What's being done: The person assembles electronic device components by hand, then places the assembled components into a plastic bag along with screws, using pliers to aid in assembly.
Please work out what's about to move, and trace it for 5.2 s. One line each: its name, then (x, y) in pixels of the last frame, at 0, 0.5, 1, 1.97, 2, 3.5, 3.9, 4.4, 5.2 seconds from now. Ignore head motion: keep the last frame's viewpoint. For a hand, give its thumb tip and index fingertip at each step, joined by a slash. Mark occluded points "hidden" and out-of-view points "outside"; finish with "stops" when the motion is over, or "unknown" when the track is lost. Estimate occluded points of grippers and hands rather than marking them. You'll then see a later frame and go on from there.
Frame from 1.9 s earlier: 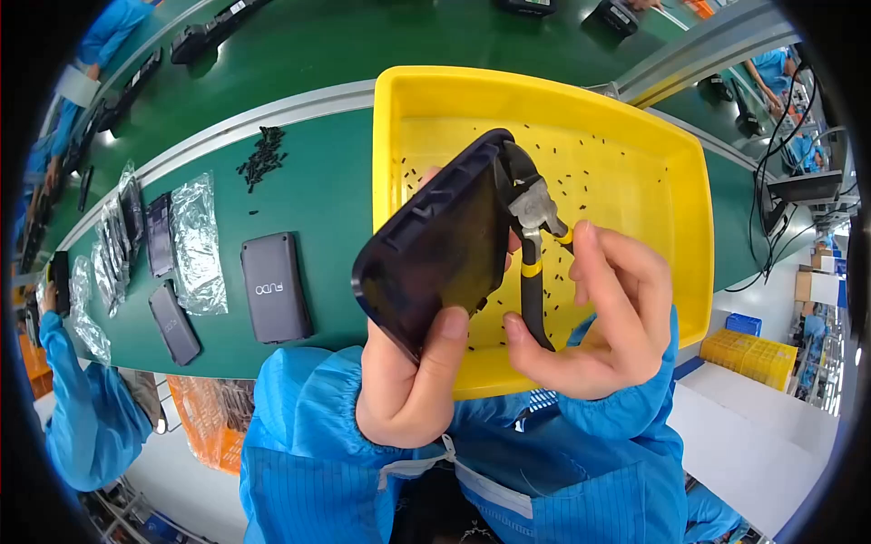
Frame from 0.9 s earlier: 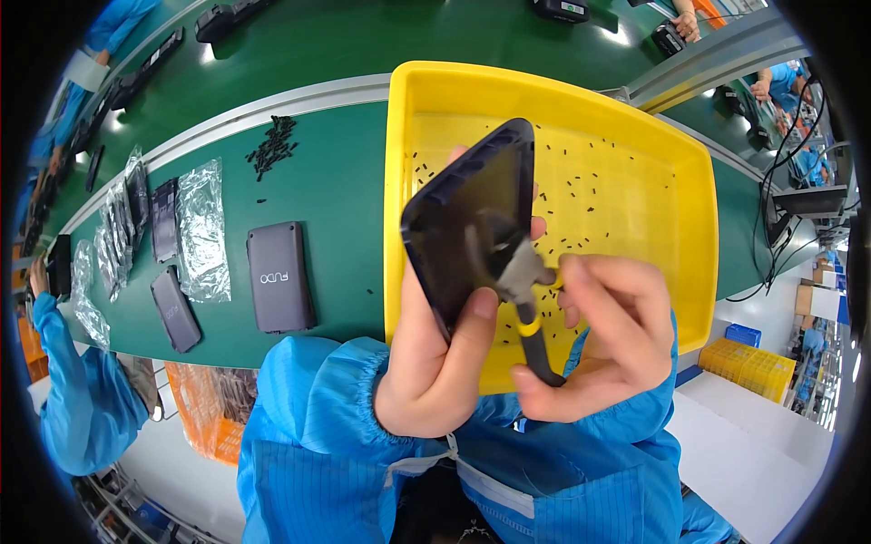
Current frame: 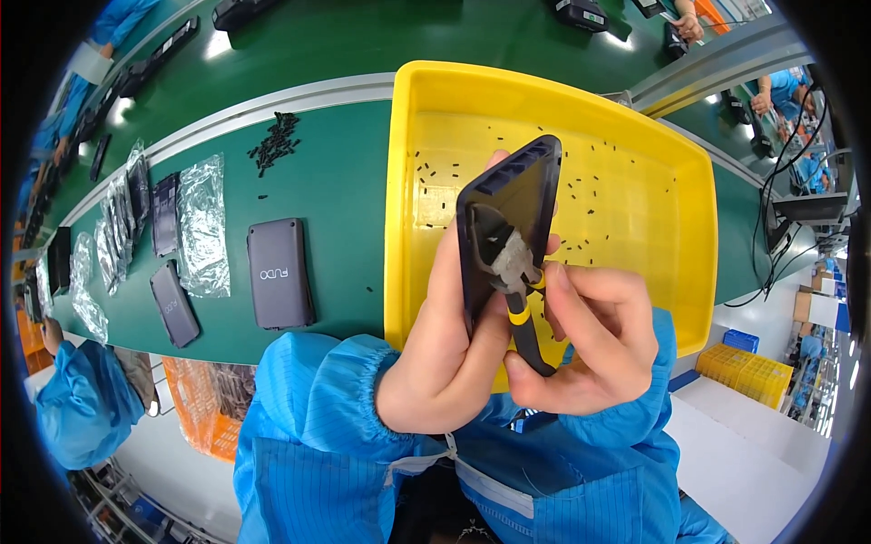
yellow and black cutting pliers: (517, 279) (665, 201) (323, 203) (299, 202) stops
dark FUDO device cover: (509, 218) (545, 239) (186, 317) (175, 192) (177, 190) (216, 392) (216, 437) (235, 409) (219, 381)
clear plastic bag: (204, 226) (204, 226) (204, 226) (204, 226) (204, 226) (207, 259) (199, 266) (209, 291) (195, 254)
left hand: (483, 289)/(491, 187) (521, 284)/(584, 222) (185, 330)/(182, 275) (195, 196)/(152, 199) (197, 193)/(153, 197) (149, 393)/(224, 291) (165, 454)/(214, 333) (170, 411)/(240, 298) (170, 388)/(203, 287)
right hand: (513, 348)/(538, 289) (718, 208)/(642, 162) (374, 250)/(387, 137) (248, 255)/(255, 209) (232, 276)/(235, 240) (207, 263)/(207, 263) (229, 265)/(217, 256) (247, 292)/(212, 294) (276, 341)/(232, 329)

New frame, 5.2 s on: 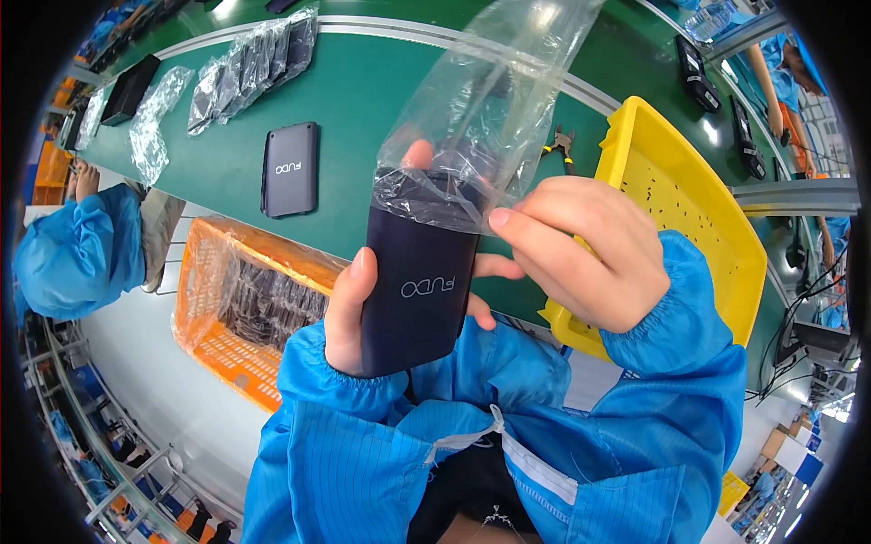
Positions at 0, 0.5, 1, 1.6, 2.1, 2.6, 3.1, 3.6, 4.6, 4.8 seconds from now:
dark FUDO device cover: (419, 272) (432, 277) (451, 277) (469, 275) (453, 246) (512, 219) (509, 203) (433, 200) (538, 7) (538, 18)
dark FUDO device cover: (290, 169) (290, 169) (290, 169) (290, 169) (290, 169) (290, 169) (290, 169) (290, 169) (309, 161) (307, 160)
clear plastic bag: (476, 116) (471, 124) (524, 147) (537, 153) (482, 134) (522, 107) (420, 154) (427, 191) (535, 7) (535, 19)
left hand: (361, 246)/(424, 156) (361, 241)/(439, 169) (397, 252)/(446, 180) (470, 256)/(480, 196) (396, 223)/(432, 160) (452, 219)/(474, 157) (451, 172)/(471, 118) (381, 160)/(371, 97) (333, 175)/(264, 160) (328, 178)/(268, 159)
right hand: (524, 257)/(512, 217) (525, 236)/(512, 199) (510, 250)/(498, 226) (503, 262)/(493, 253) (503, 287)/(509, 238) (491, 300)/(511, 166) (498, 218)/(468, 174) (419, 189)/(418, 133) (553, 18)/(556, 6) (557, 24)/(554, 16)

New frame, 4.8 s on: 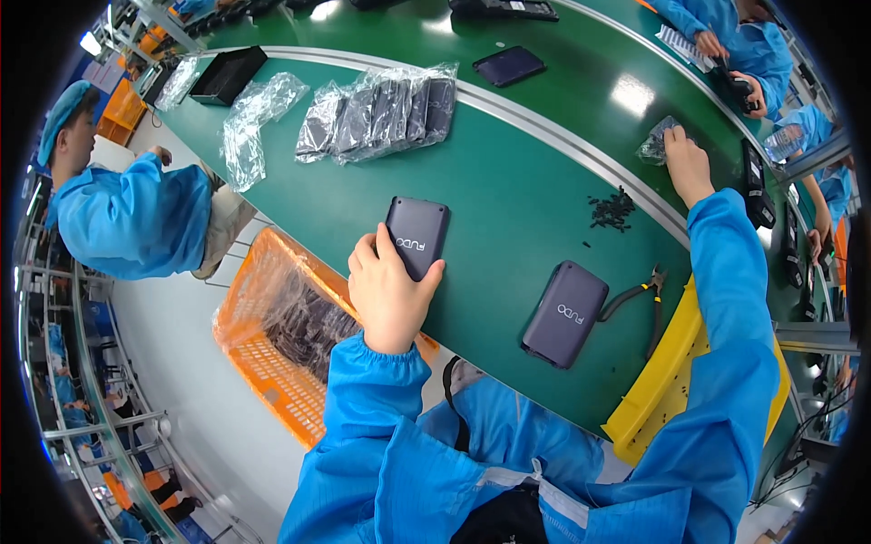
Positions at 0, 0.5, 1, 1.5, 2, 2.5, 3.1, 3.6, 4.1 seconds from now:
dark FUDO device cover: (660, 141) (683, 157) (683, 157) (683, 157) (683, 157) (688, 180) (700, 179) (727, 219) (727, 219)
dark FUDO device cover: (415, 238) (409, 238) (413, 237) (398, 229) (364, 245) (391, 260) (406, 262) (574, 213) (593, 199)
clear plastic bag: (657, 141) (683, 157) (683, 157) (683, 157) (683, 157) (685, 181) (698, 179) (722, 213) (722, 213)
left hand: (434, 266)/(376, 225) (424, 265)/(378, 228) (433, 261)/(381, 227) (414, 254)/(372, 209) (376, 259)/(351, 216) (400, 275)/(377, 229) (420, 287)/(393, 232) (586, 265)/(522, 174) (257, 168)/(219, 167)
right hand: (674, 150)/(673, 141) (530, 206)/(516, 179) (433, 229)/(435, 205) (422, 230)/(425, 203) (627, 155)/(625, 135) (705, 208)/(697, 201) (687, 213)/(683, 201) (561, 192)/(530, 191) (606, 192)/(562, 165)

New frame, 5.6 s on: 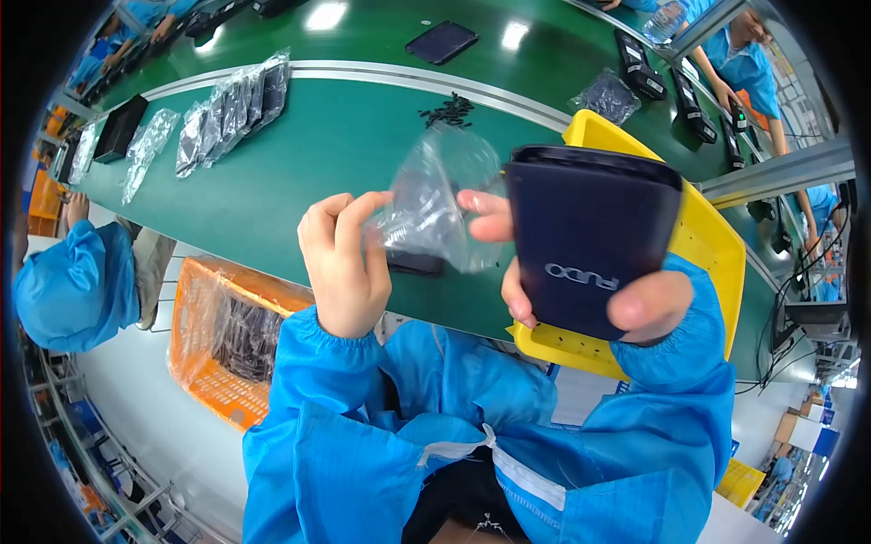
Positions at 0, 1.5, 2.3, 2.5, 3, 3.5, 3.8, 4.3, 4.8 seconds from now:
dark FUDO device cover: (592, 241) (483, 243) (486, 247) (476, 249) (450, 221) (439, 205) (400, 208) (361, 202) (541, 64)
dark device cover with glossy inside: (441, 42) (441, 42) (441, 42) (441, 42) (441, 42) (441, 42) (441, 42) (441, 42) (511, 47)
clear plastic bag: (438, 201) (396, 183) (358, 201) (343, 205) (342, 178) (342, 212) (309, 182) (359, 168) (547, 68)
left hand: (368, 237)/(379, 193) (423, 237)/(415, 221) (444, 216)/(436, 212) (428, 205)/(419, 202) (425, 200)/(407, 187) (435, 214)/(429, 208) (356, 166)/(353, 160) (393, 164)/(392, 152) (491, 109)/(513, 49)
right hand: (641, 323)/(510, 177) (486, 288)/(490, 186) (484, 206)/(442, 238) (473, 190)/(452, 264) (484, 162)/(441, 188) (496, 128)/(420, 216) (407, 152)/(394, 204) (381, 173)/(361, 211) (588, 59)/(559, 83)

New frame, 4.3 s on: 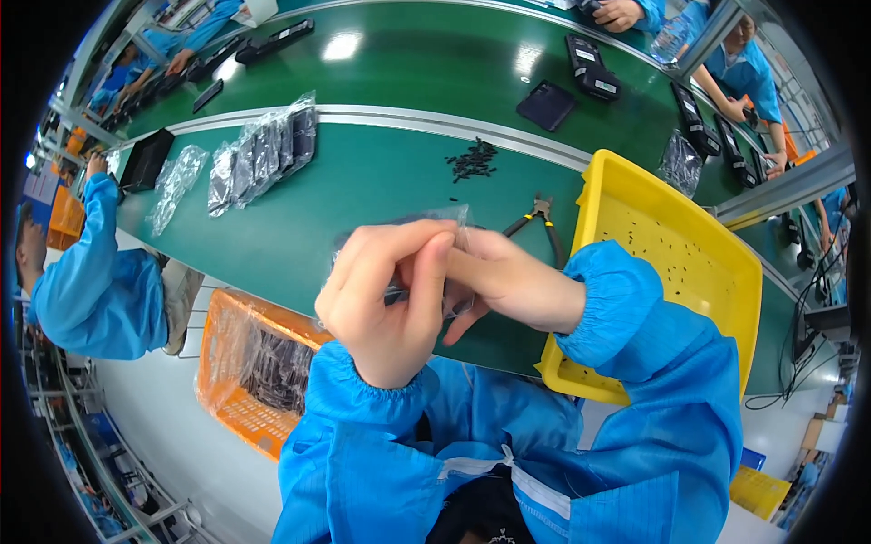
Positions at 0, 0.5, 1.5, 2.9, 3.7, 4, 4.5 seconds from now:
dark FUDO device cover: (408, 265) (568, 118) (646, 140) hidden hidden hidden hidden
dark device cover with glossy inside: (547, 105) (560, 97) (570, 91) (293, 236) stops
clear plastic bag: (406, 234) (573, 122) (646, 142) hidden hidden hidden hidden
clear plastic bag: (177, 185) (177, 185) (177, 185) (165, 203) (335, 303) (394, 322) (394, 339)
left hand: (438, 231)/(438, 223) (525, 172)/(546, 115) (581, 113)/(546, 89) (168, 208)/(155, 244) (353, 331)/(355, 319) (417, 381)/(378, 343) (379, 359)/(375, 355)
right hand: (426, 238)/(404, 267) (612, 112)/(585, 135) (642, 128)/(646, 120) (461, 270)/(451, 212) (373, 290)/(387, 296) (412, 310)/(417, 301) (409, 333)/(407, 310)

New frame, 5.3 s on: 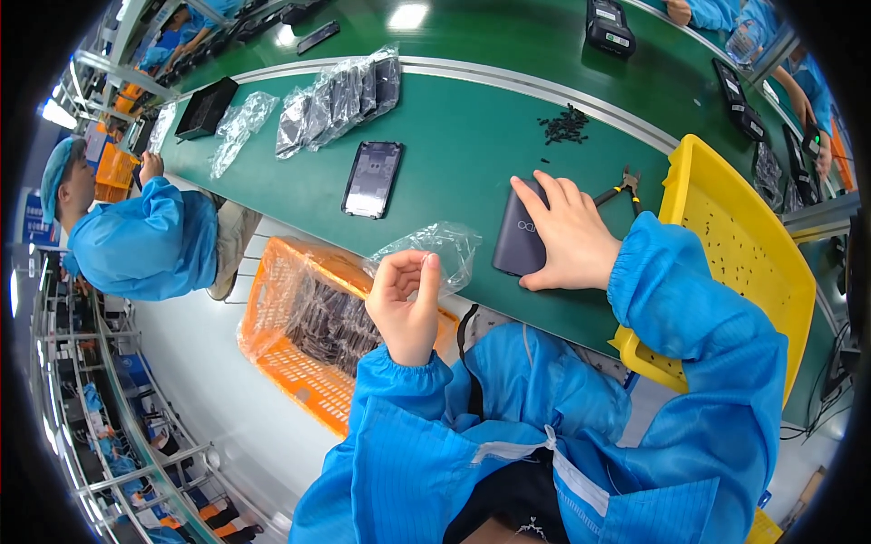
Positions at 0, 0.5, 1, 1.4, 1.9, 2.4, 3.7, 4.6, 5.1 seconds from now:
dark FUDO device cover: (525, 228) (526, 231) (579, 170) (575, 207) (554, 224) (612, 176) (588, 226) (510, 217) (496, 142)
clear plastic bag: (433, 256) (452, 248) (486, 247) (464, 214) (455, 157) (497, 209) (509, 186) (516, 173) (480, 119)
left hand: (434, 260)/(425, 256) (426, 239)/(429, 248) (469, 225)/(469, 236) (470, 190)/(475, 211) (491, 199)/(481, 198) (466, 212)/(468, 204) (520, 222)/(523, 205) (494, 198)/(489, 190) (561, 235)/(579, 200)
right hand: (536, 277)/(523, 179) (535, 283)/(522, 186) (635, 127)/(540, 140) (633, 162)/(545, 163) (563, 218)/(532, 187) (642, 185)/(606, 139) (570, 246)/(555, 170) (520, 195)/(493, 210) (556, 129)/(517, 142)

